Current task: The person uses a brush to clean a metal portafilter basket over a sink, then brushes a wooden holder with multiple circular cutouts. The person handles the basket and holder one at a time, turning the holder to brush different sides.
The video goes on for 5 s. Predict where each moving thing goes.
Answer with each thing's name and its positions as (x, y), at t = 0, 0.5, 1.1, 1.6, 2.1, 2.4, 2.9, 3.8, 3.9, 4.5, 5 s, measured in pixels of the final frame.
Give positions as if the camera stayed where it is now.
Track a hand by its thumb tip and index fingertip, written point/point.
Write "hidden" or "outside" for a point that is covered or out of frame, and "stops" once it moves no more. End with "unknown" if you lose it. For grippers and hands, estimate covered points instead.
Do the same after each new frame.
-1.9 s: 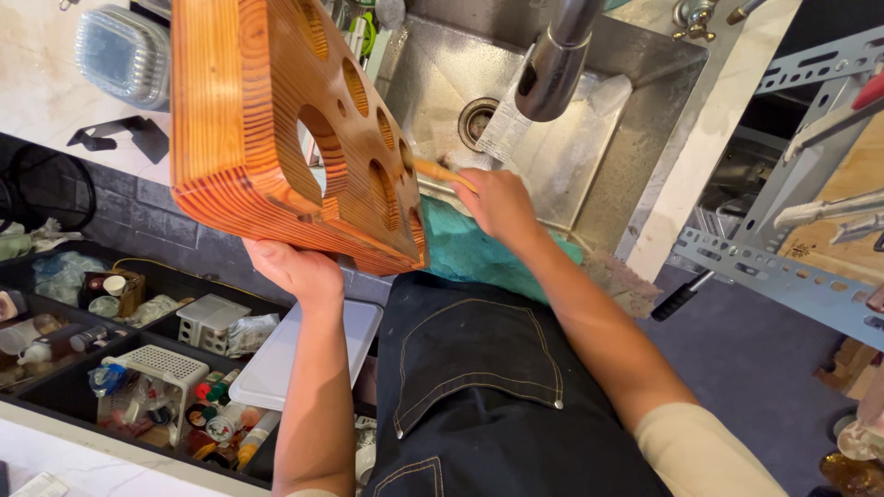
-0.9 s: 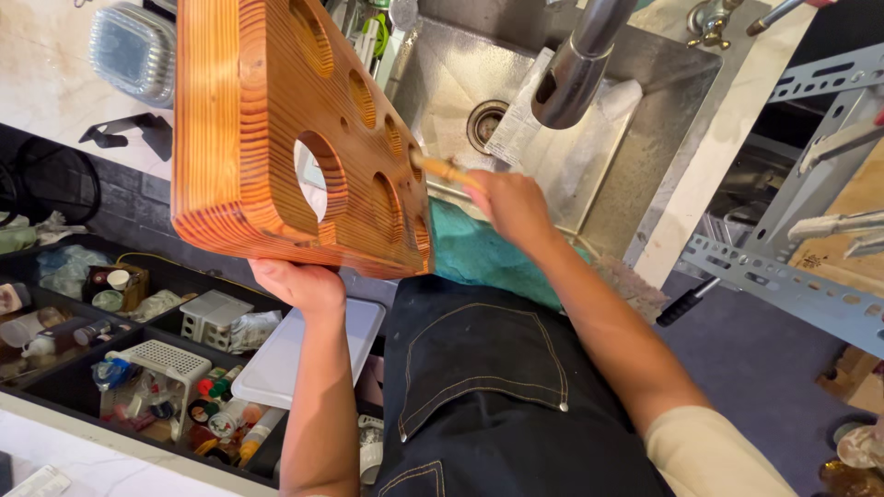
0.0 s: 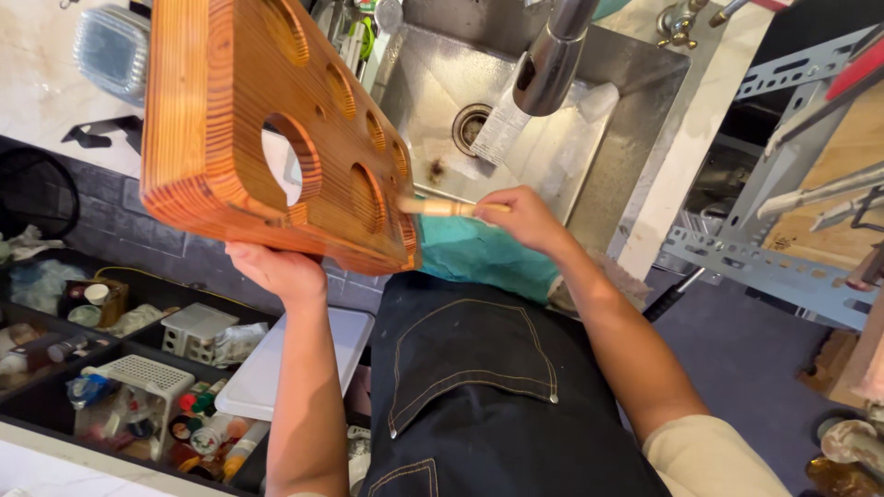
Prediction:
wooden holder with circular cutouts: (283, 131) (262, 152) (263, 158) (264, 143) (257, 158) (251, 160) (263, 161) (287, 151) (288, 149) (304, 143) (312, 153)
wooden-handled brush: (453, 208) (447, 207) (461, 197) (470, 198) (486, 189) (489, 174) (446, 192) (471, 162) (467, 172) (423, 130) (406, 132)
left hand: (233, 250)/(245, 207) (234, 237)/(234, 188) (230, 224)/(235, 179) (284, 198)/(258, 179) (250, 209)/(255, 188) (242, 218)/(248, 195) (262, 257)/(262, 229) (313, 259)/(317, 222) (319, 258)/(331, 220) (336, 265)/(336, 222) (336, 280)/(318, 222)
right hand: (481, 207)/(481, 207) (464, 216)/(473, 217) (491, 212)/(490, 217) (492, 201)/(492, 212) (499, 199)/(503, 203) (498, 185)/(502, 186) (489, 178)/(489, 193) (507, 167)/(508, 185) (501, 171)/(497, 197) (468, 139)/(465, 161) (466, 144)/(463, 170)

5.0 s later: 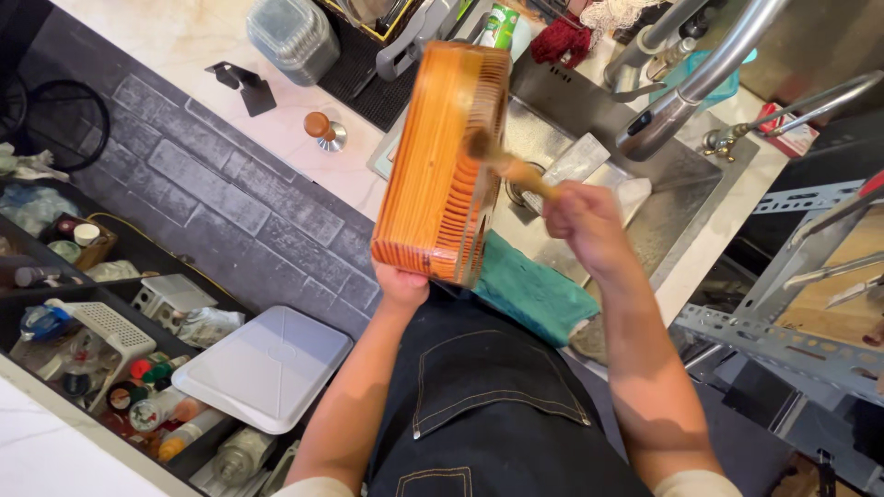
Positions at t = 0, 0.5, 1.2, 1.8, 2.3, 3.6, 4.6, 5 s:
wooden holder with circular cutouts: (442, 163) (423, 169) (422, 169) (424, 155) (425, 171) (106, 231) (151, 50) (186, 22)
wooden-handled brush: (522, 174) (515, 138) (505, 178) (539, 179) (582, 243) (232, 130) (269, 159) (279, 157)
left hand: (425, 279)/(413, 223) (396, 281)/(396, 230) (396, 262)/(398, 248) (384, 276)/(384, 239) (403, 239)/(405, 220) outside (199, 29)/(235, 45) outside/(252, 17)
right hand: (575, 201)/(558, 221) (561, 186)/(556, 203) (531, 194)/(524, 213) (554, 189)/(566, 216) (607, 268)/(596, 289) (251, 185)/(243, 231) (253, 174)/(229, 170) (273, 172)/(242, 163)

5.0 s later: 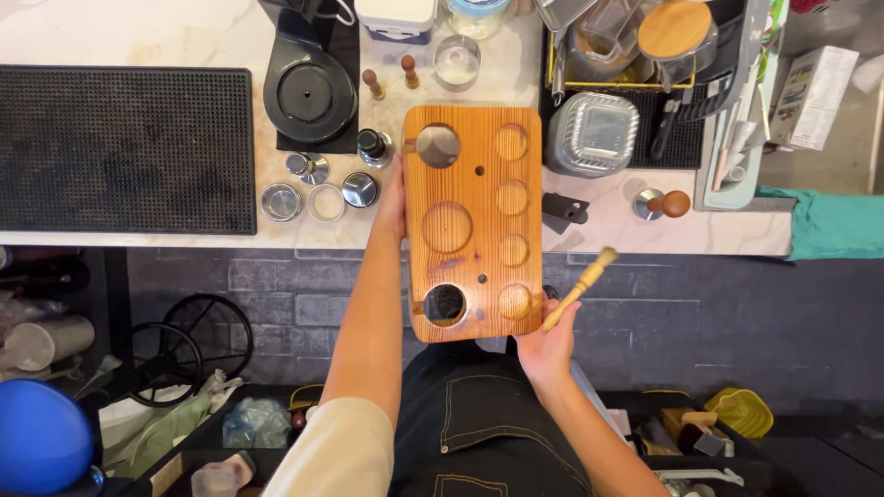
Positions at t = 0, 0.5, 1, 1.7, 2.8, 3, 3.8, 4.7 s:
wooden holder with circular cutouts: (472, 221) (491, 207) (508, 203) (474, 225) stops
wooden-handled brush: (580, 287) (596, 284) (603, 282) (715, 347) (741, 354) (753, 353) outside outside
small black stand with needle tool: (564, 211) (564, 211) (564, 211) (564, 211) (552, 242) (560, 247) outside outside
left hand: (394, 160)/(427, 161) (422, 196)/(417, 183) (363, 282)/(434, 217) (634, 387)/(653, 365) (543, 251)/(559, 222) (555, 253)/(563, 222) outside outside
right hand: (578, 303)/(551, 312) (596, 299)/(568, 302) (603, 296)/(573, 290) (716, 364)/(685, 370) (739, 373)/(708, 378) (750, 374)/(716, 378) outside outside

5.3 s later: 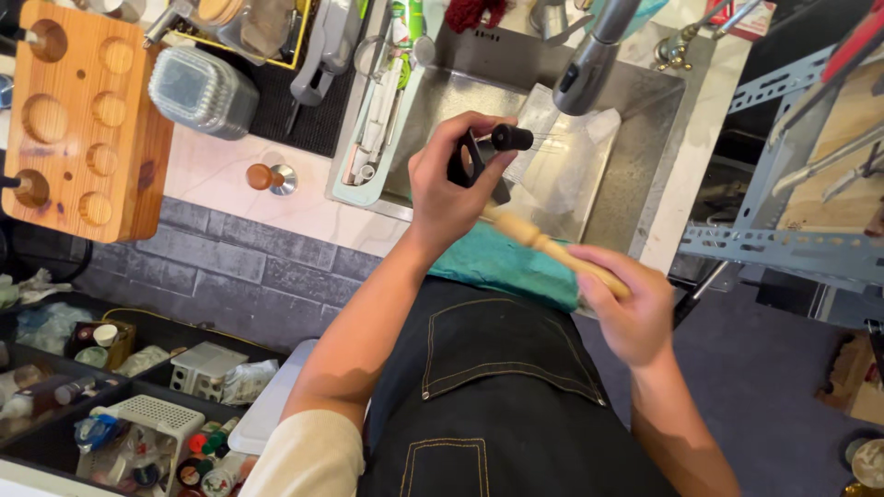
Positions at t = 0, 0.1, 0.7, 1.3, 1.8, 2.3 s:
wooden-handled brush: (550, 247) (571, 208) (566, 207) (531, 212) (518, 217) (511, 212)
small black stand with needle tool: (483, 155) (490, 157) (504, 152) (504, 145) (504, 148) (494, 150)
left hand: (513, 152)/(490, 116) (516, 161)/(498, 127) (523, 153)/(514, 127) (520, 154)/(509, 128) (515, 147)/(501, 125) (503, 149)/(493, 127)
right hand: (586, 267)/(588, 242) (590, 242)/(591, 218) (579, 225)/(581, 209) (550, 222)/(546, 209) (544, 229)/(542, 217) (539, 223)/(534, 211)

